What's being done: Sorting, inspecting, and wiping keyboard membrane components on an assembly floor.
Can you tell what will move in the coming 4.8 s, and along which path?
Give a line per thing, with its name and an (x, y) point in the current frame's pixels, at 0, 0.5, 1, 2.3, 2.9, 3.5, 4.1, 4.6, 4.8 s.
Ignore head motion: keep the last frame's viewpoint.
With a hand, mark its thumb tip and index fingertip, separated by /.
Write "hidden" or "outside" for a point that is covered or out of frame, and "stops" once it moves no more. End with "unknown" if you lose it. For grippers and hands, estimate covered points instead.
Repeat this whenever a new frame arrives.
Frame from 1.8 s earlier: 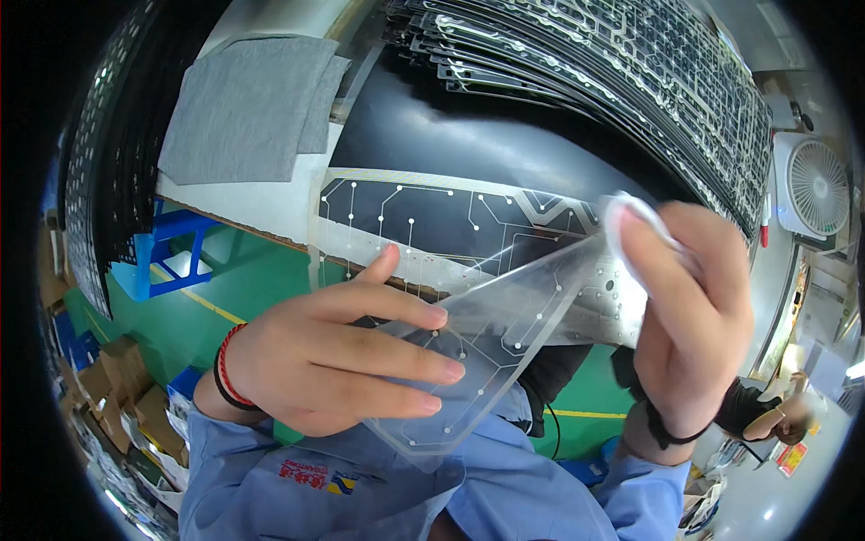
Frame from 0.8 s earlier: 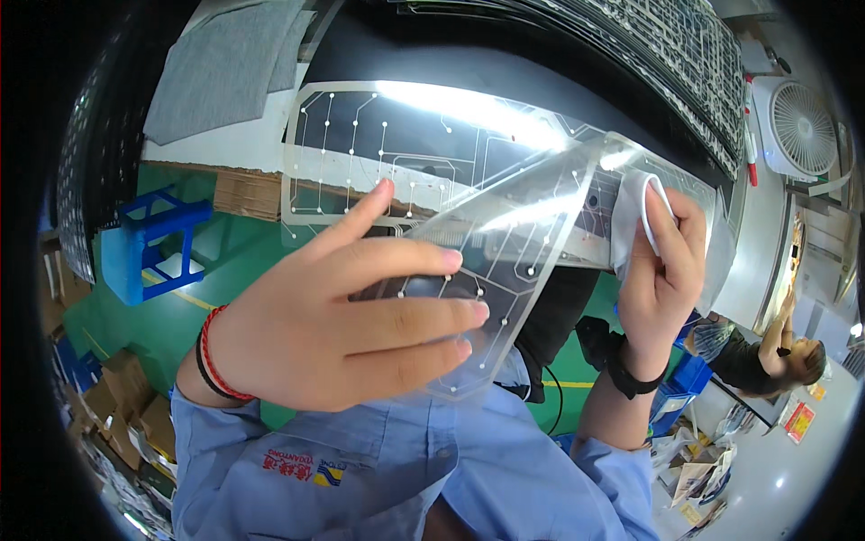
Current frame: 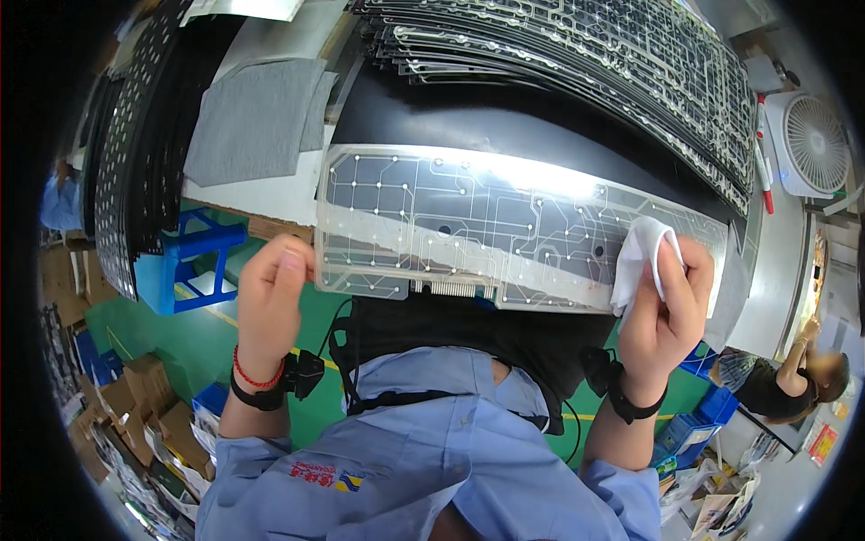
clear layered keyboard membrane: (520, 230) (522, 238) (550, 213) (545, 206) (548, 205) (547, 210) (546, 211) (549, 204) (537, 203)
white wiping cloth: (638, 260) (635, 274) (578, 362) (539, 237) (626, 338) (483, 240) (406, 335) (595, 204) (595, 224)
left hand: (295, 251)/(307, 269) (320, 241)/(326, 211) (379, 218)/(377, 215) (444, 272)/(478, 240) (444, 268)/(481, 237) (435, 269)/(460, 223) (400, 266)/(411, 210) (485, 303)/(530, 232) (490, 302)/(529, 239)
right hand: (646, 272)/(650, 237) (645, 285)/(647, 257) (611, 366)/(605, 340) (551, 298)/(543, 256) (633, 317)/(634, 292) (497, 313)/(478, 269) (424, 400)/(419, 372) (608, 282)/(604, 235) (608, 302)/(613, 258)

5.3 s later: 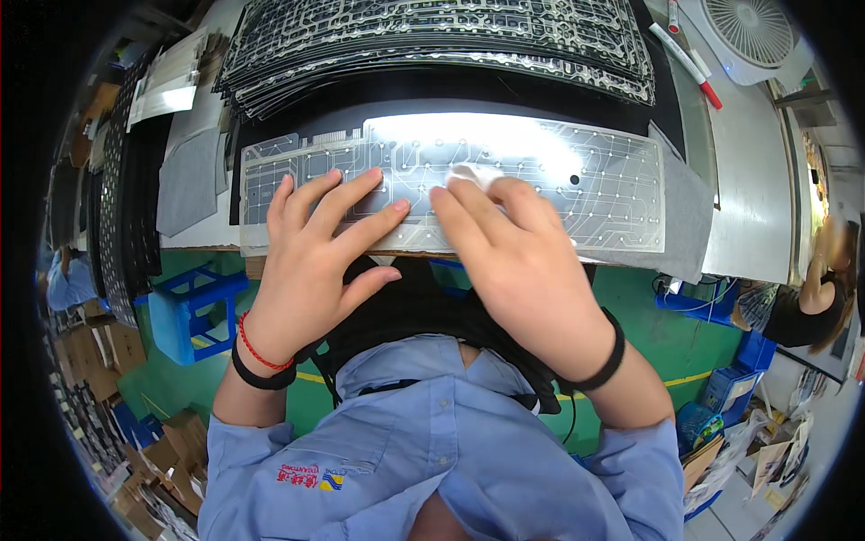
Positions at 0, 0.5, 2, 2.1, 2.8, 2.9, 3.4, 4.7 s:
clear layered keyboard membrane: (453, 181) (455, 183) (461, 158) (457, 161) (336, 21) stops
white wiping cloth: (473, 176) (505, 240) (749, 154) stops
right hand: (471, 252)/(445, 197) (522, 298)/(486, 258) (631, 232)/(629, 218) (632, 225)/(631, 213) (704, 179)/(695, 167) (701, 162)/(691, 149) (685, 123)/(673, 110) (657, 116)/(646, 101)

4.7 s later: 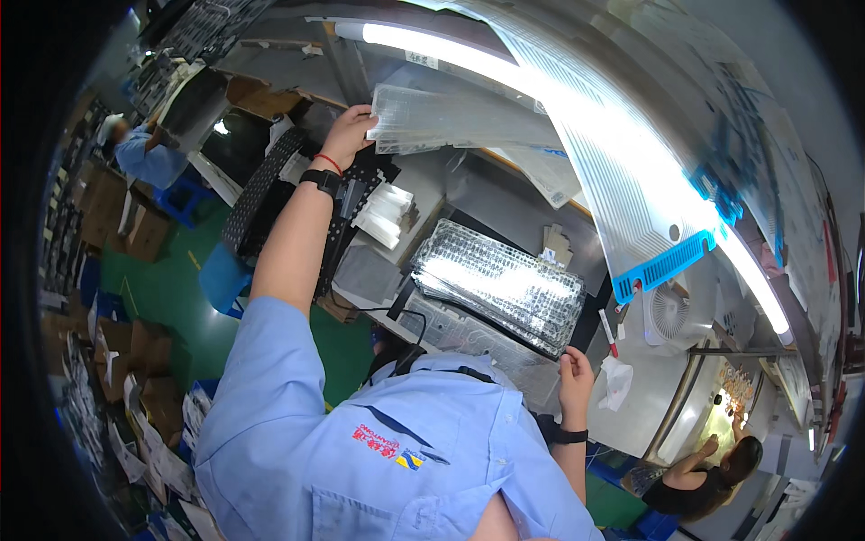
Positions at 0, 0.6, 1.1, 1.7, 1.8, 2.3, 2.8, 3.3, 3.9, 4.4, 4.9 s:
clear keyboard circuit film: (466, 119) (490, 151) (513, 267) (515, 295) (517, 299) (514, 314) (535, 332) (535, 334) (537, 337) (537, 336) (548, 344)
clear keyboard circuit film: hidden hidden (460, 126) (467, 116) (473, 130) (537, 261) (548, 273) (556, 270) (547, 273) (551, 274) (561, 287)
left hand: (375, 116)/(376, 112) (376, 166)/(379, 159) (379, 126)/(380, 134) (370, 132)/(375, 121) (366, 150)/(373, 139) (406, 228)/(416, 215) (438, 234)/(455, 221) (429, 227)/(443, 215) (410, 221)/(421, 207) (401, 220)/(412, 206) (417, 226)/(434, 211)
right hand: (562, 358)/(565, 349) (542, 274)/(538, 257) (542, 289)/(545, 271) (549, 303)/(591, 288) (558, 305)/(607, 294) (572, 310)/(586, 285) (613, 332)/(629, 308) (627, 339)/(639, 310) (615, 342)/(628, 317) (607, 336)/(629, 316) (631, 351)/(646, 332)

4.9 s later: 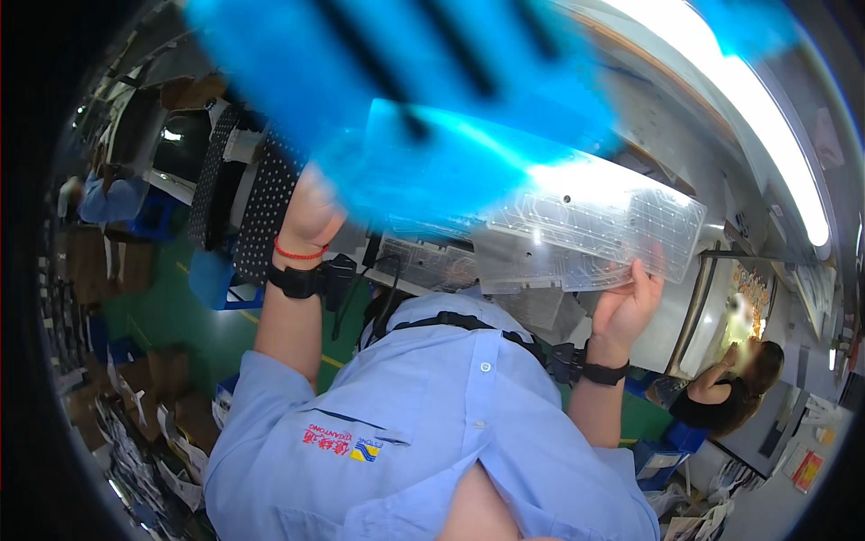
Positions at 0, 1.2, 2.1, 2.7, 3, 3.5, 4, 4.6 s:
clear keyboard circuit film: (541, 264) (549, 268) (618, 215) (641, 224) (639, 225) (613, 247) (613, 234) (590, 251)
clear keyboard circuit film: (541, 196) (543, 184) (515, 226) (505, 245) (501, 245) (532, 202) (490, 233) (394, 26)
left hand: (354, 161)/(372, 140) (364, 156)/(376, 138) (359, 179)/(356, 167) (377, 186)/(367, 175) (382, 195)/(370, 184) (400, 179)/(406, 167) (447, 226)/(454, 212) (310, 44)/(314, 45)
right hand: (637, 262)/(652, 238) (647, 266)/(663, 245) (651, 276)/(653, 271) (650, 276)/(646, 279) (650, 277)/(647, 279) (679, 275)/(669, 243) (644, 250)/(656, 234) (663, 260)/(670, 239)

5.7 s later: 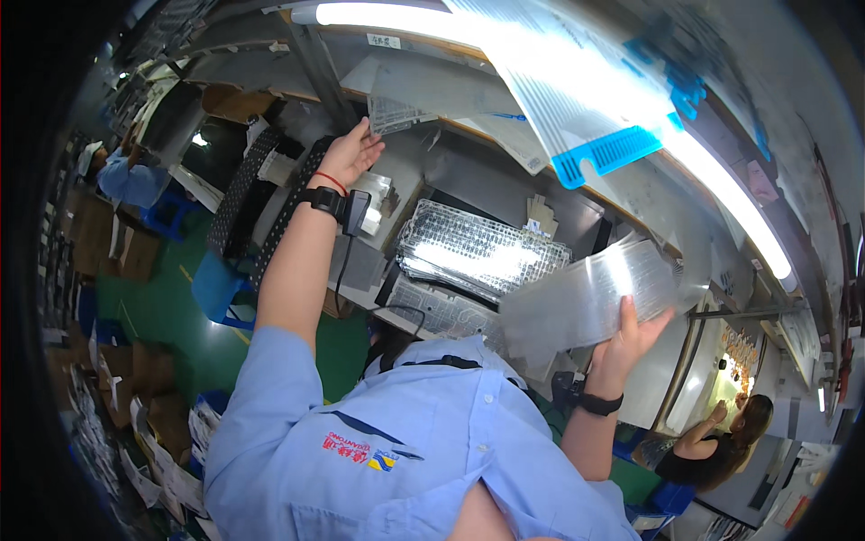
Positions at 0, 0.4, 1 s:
clear keyboard circuit film: (584, 300) (583, 308) (541, 323)
clear keyboard circuit film: (412, 115) (444, 101) (552, 266)
left hand: (368, 122)/(375, 129) (384, 100)/(387, 95) (448, 243)/(461, 232)
right hand: (631, 298)/(661, 285) (639, 314)/(651, 296) (623, 298)/(630, 282)

